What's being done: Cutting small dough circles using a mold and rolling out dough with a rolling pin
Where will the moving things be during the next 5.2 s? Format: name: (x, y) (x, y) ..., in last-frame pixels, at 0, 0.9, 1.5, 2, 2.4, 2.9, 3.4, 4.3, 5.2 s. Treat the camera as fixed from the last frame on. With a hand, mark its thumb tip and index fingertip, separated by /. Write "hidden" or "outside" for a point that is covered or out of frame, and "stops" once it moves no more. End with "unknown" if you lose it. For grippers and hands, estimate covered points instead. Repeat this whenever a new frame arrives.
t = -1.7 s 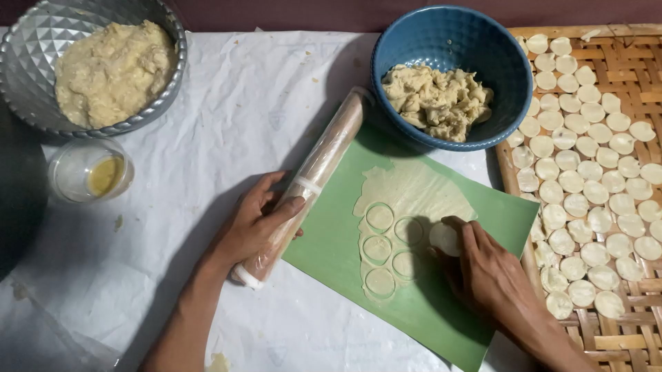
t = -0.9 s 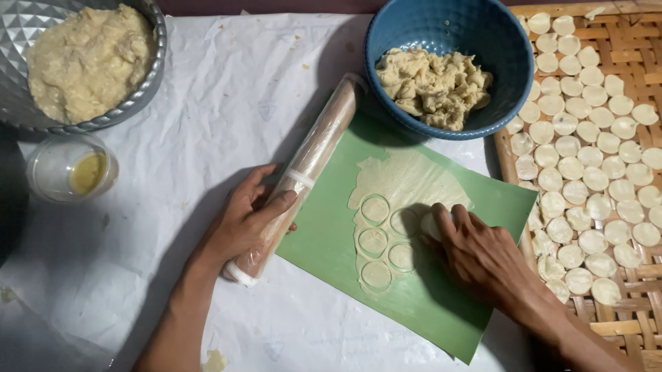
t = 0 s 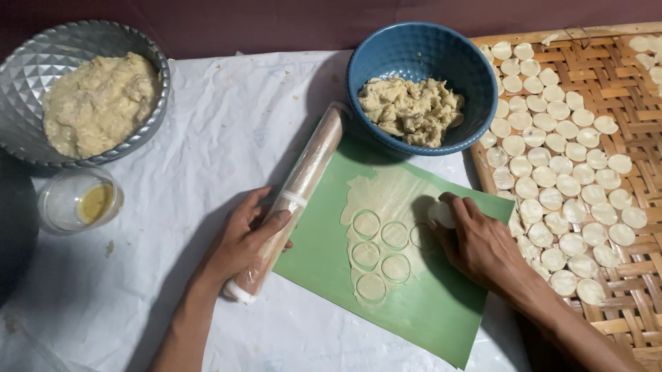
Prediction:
plastic-wrapped rolling pin: (291, 203) (293, 202) (292, 206) (296, 210) (296, 213) (297, 215) (301, 217) (307, 226) (305, 226)
small white round mold: (442, 214) (431, 212) (407, 213) (403, 217) (385, 214) (388, 214) (367, 209) (434, 187) (401, 205)
left hand: (285, 214)/(275, 191) (288, 217)/(278, 192) (288, 220)/(277, 196) (290, 224)/(282, 200) (290, 228)/(282, 203) (292, 230)/(287, 207) (290, 231)/(284, 211) (297, 238)/(291, 215) (296, 238)/(291, 215)
right hand: (441, 230)/(444, 200) (440, 227)/(442, 208) (413, 224)/(417, 198) (416, 226)/(419, 216) (409, 221)/(396, 206) (413, 222)/(396, 202) (391, 214)/(381, 202) (434, 202)/(446, 182) (427, 214)/(410, 190)

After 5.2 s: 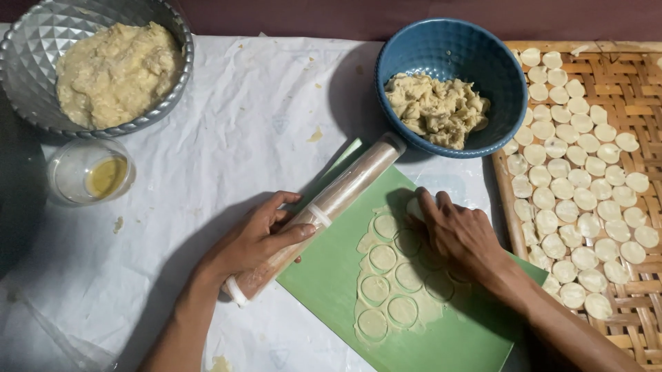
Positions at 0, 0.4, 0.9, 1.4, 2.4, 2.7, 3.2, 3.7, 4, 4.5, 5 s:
plastic-wrapped rolling pin: (316, 218) (318, 214) (322, 216) (322, 215) (315, 200) (333, 189) outside stops
green plastic mat with rolled dough: (405, 269) (405, 269) (405, 269) (405, 269) (405, 269) (403, 259) (416, 270) (548, 176) (600, 165) (615, 145) (611, 160)
small white round mold: (416, 209) (463, 208) (450, 229) (442, 230) (497, 193) (492, 194) (492, 194) hidden hidden hidden hidden
thin dough circle: (402, 310) (402, 310) (402, 310) (402, 310) (402, 310) (439, 325) (457, 367) outside outside outside outside
thin dough circle: (440, 286) (440, 286) (440, 286) (440, 286) (440, 286) (434, 281) (439, 308) (524, 229) (558, 217) hidden hidden
thin dough circle: hidden hidden hidden hidden (453, 236) (446, 226) (469, 256) (611, 202) (635, 201) (661, 184) (652, 206)
thin dough circle: (433, 256) (433, 256) (433, 256) (433, 256) (433, 256) (429, 248) (438, 275) (543, 198) (572, 193) (594, 184) (584, 188)
thin dough circle: (408, 243) (408, 243) (408, 243) (408, 243) (408, 243) (405, 232) (409, 253) (534, 155) (569, 154) (584, 151) (578, 170)
thin dough circle: (410, 276) (410, 276) (410, 276) (410, 276) (410, 276) (465, 297) (503, 351) outside outside outside outside
thin dough circle: (375, 289) (375, 289) (375, 289) (375, 289) (375, 289) (384, 285) (387, 306) (539, 164) (601, 141) (601, 147) (596, 166)
thin dough circle: (383, 257) (383, 257) (383, 257) (383, 257) (383, 257) (397, 255) (405, 280) (607, 157) outside outside (660, 161)
left hand: (306, 230)/(302, 205) (305, 230)/(305, 201) (306, 229)/(302, 204) (306, 228)/(303, 203) (272, 204)/(260, 167) (275, 209)/(251, 152) (260, 194)/(244, 144) (423, 88)/(448, 94) (555, 47)/(518, 64) (557, 77)/(500, 130) (566, 97)/(535, 147)
right hand: (440, 221)/(425, 194) (459, 218)/(466, 190) (456, 249)/(461, 221) (464, 251)/(454, 224) (473, 206)/(507, 152) (499, 253)/(512, 243) (523, 285)/(513, 289) (605, 250)/(572, 253) (620, 247)/outside (540, 222)/(562, 183) (560, 208)/(562, 208)

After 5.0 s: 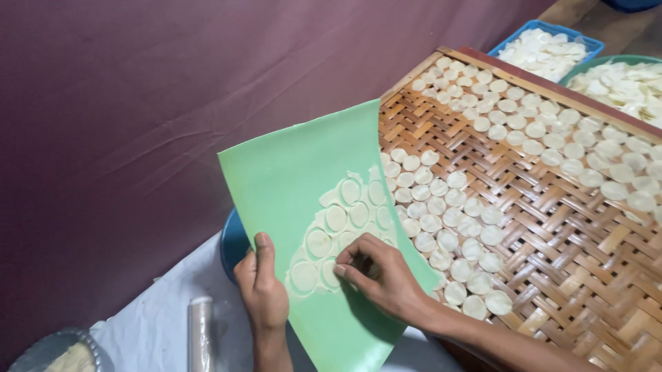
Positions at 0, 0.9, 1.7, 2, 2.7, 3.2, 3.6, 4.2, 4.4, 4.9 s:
green plastic mat with rolled dough: (326, 229) (325, 223) (329, 225) (330, 228) (333, 232) (337, 237) stops
thin dough circle: (331, 273) (480, 183) (455, 178) stops
thin dough circle: hidden (371, 254) (380, 261) (379, 265) (380, 268) (384, 276) (402, 279) (446, 222) (482, 198) (494, 191)
thin dough circle: (385, 217) (387, 210) (399, 214) (401, 219) (401, 223) (406, 231) stops
thin dough circle: (361, 228) (370, 228) (384, 231) (385, 236) (386, 239) (389, 245) stops
thin dough circle: (358, 214) (356, 208) (370, 210) (373, 215) (374, 219) (378, 226) stops
thin dough circle: (349, 241) (348, 237) (360, 241) (362, 245) (364, 248) (365, 255) stops
thin dough circle: (319, 243) (315, 237) (326, 238) (329, 242) (331, 244) (332, 247) stops
thin dough circle: (335, 218) (332, 212) (345, 214) (347, 218) (350, 221) (352, 226) stops
left hand: (260, 238)/(284, 261) (258, 231)/(287, 240) (265, 232)/(288, 255) (268, 233)/(294, 254) (273, 234)/(280, 270) (273, 232)/(287, 263) (272, 231)/(294, 253) (270, 231)/(292, 253) (268, 231)/(295, 246) (270, 234)/(296, 236)
right hand: (338, 271)/(341, 268) (482, 180)/(482, 172) (391, 264)/(385, 253) (389, 272)/(377, 260) (394, 273)/(374, 257) (393, 284)/(383, 270) (413, 273)/(400, 261) (456, 218)/(450, 209) (491, 198)/(485, 192) (506, 188)/(505, 177)

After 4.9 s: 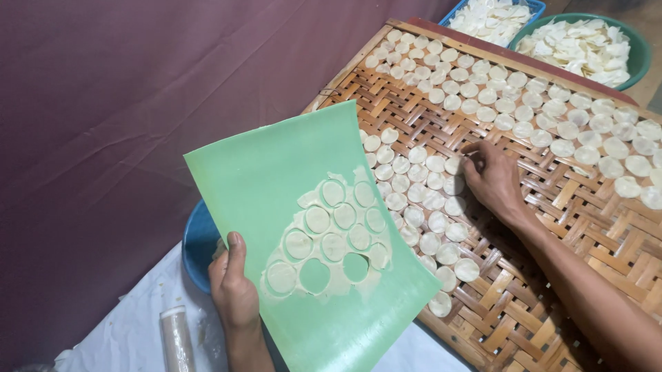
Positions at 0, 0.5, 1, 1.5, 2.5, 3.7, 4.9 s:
green plastic mat with rolled dough: (305, 234) (307, 231) (316, 232) (319, 236) (317, 238) (323, 242) (320, 243)
thin dough circle: (374, 220) (377, 218) (384, 219) (386, 224) (470, 181) stops
thin dough circle: (359, 237) (360, 236) (366, 239) (368, 243) (371, 244) (374, 249) (452, 213)
thin dough circle: (344, 215) (343, 213) (351, 217) (352, 222) (356, 222) (358, 227) (357, 228)
thin dough circle: (333, 246) (334, 245) (342, 248) (344, 251) (346, 252) (348, 257) (347, 258)
thin dough circle: (298, 244) (297, 242) (306, 245) (308, 248) stops
thin dough circle: (317, 219) (317, 217) (326, 220) (328, 224) (329, 224) (332, 228) (332, 229)
left hand: (231, 238)/(261, 236) (227, 236)/(263, 240) (239, 238)/(264, 264) (241, 237)/(267, 261) (244, 237)/(275, 236) stops
right hand: (466, 161)/(465, 150) (432, 197)/(426, 182) (388, 236)/(386, 227) (386, 235)/(390, 232) (478, 180)/(485, 177) (387, 257)/(385, 249) (462, 211)/(459, 206)

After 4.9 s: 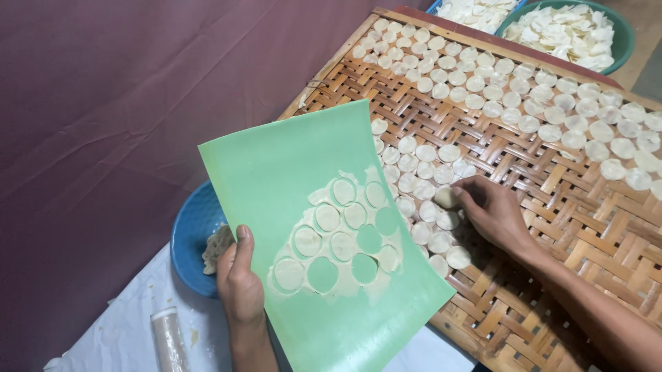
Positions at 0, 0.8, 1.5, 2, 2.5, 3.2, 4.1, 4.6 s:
green plastic mat with rolled dough: (316, 232) (321, 235) (331, 239) (333, 237) (316, 233) (331, 242) stops
thin dough circle: (447, 197) (457, 192) (466, 188) stops
thin dough circle: (354, 215) (358, 217) (365, 219) (384, 219) (464, 207) stops
thin dough circle: (343, 246) (344, 249) (350, 252) (354, 253) (347, 247) (348, 257) (350, 252) (387, 235)
thin dough circle: (307, 241) (310, 242) (319, 244) (320, 245) (309, 243) (319, 247) stops
thin dough circle: (327, 217) (331, 219) (339, 221) (341, 222) (329, 219) (340, 224) stops
left hand: (240, 231)/(271, 228) (244, 232)/(275, 229) (256, 232)/(271, 265) (255, 230)/(283, 244) (241, 232)/(271, 227) (256, 233)/(274, 261) (260, 234)/(273, 268) (255, 233)/(281, 260)
right hand: (456, 195)/(453, 190) (440, 210)/(436, 202) (381, 230)/(373, 222) (394, 228)/(389, 214) (472, 208)/(476, 206) (387, 269)/(379, 259) (359, 266)/(362, 257) (408, 233)/(403, 228)

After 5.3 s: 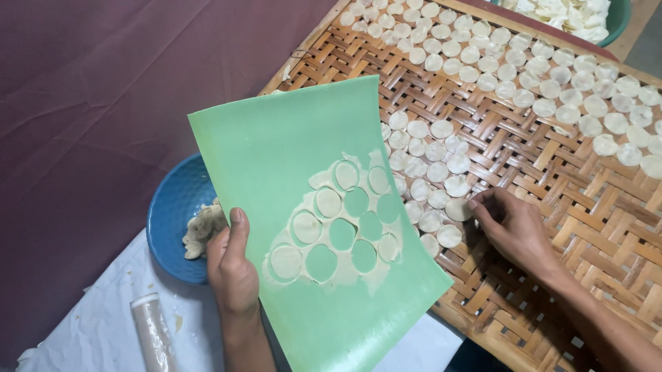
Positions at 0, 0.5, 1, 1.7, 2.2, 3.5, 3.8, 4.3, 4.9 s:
green plastic mat with rolled dough: (314, 219) (317, 220) (340, 231) (340, 234) (314, 225) (347, 236) (347, 237) (353, 237) (327, 231)
thin dough circle: (305, 227) (306, 228) (323, 235) (322, 234) (444, 234) hidden (468, 235) stops
thin dough circle: (328, 203) (328, 203) (345, 213) (345, 213) (330, 206) (354, 220) (355, 219) (362, 217) (464, 209)
left hand: (234, 215)/(268, 223) (236, 215)/(264, 239) (262, 218)/(270, 257) (267, 216)/(276, 255) (237, 220)/(263, 248) (267, 222)/(271, 262) (276, 220)/(276, 262) (280, 218)/(288, 255) (248, 219)/(276, 224)
right hand: (471, 207)/(473, 204) (471, 212)/(475, 207) (348, 259)/(330, 242) (334, 252)/(329, 241) (453, 237)/(449, 232) (401, 242)/(396, 227) (366, 241)/(358, 226) (364, 234)/(367, 224) (467, 207)/(470, 203)

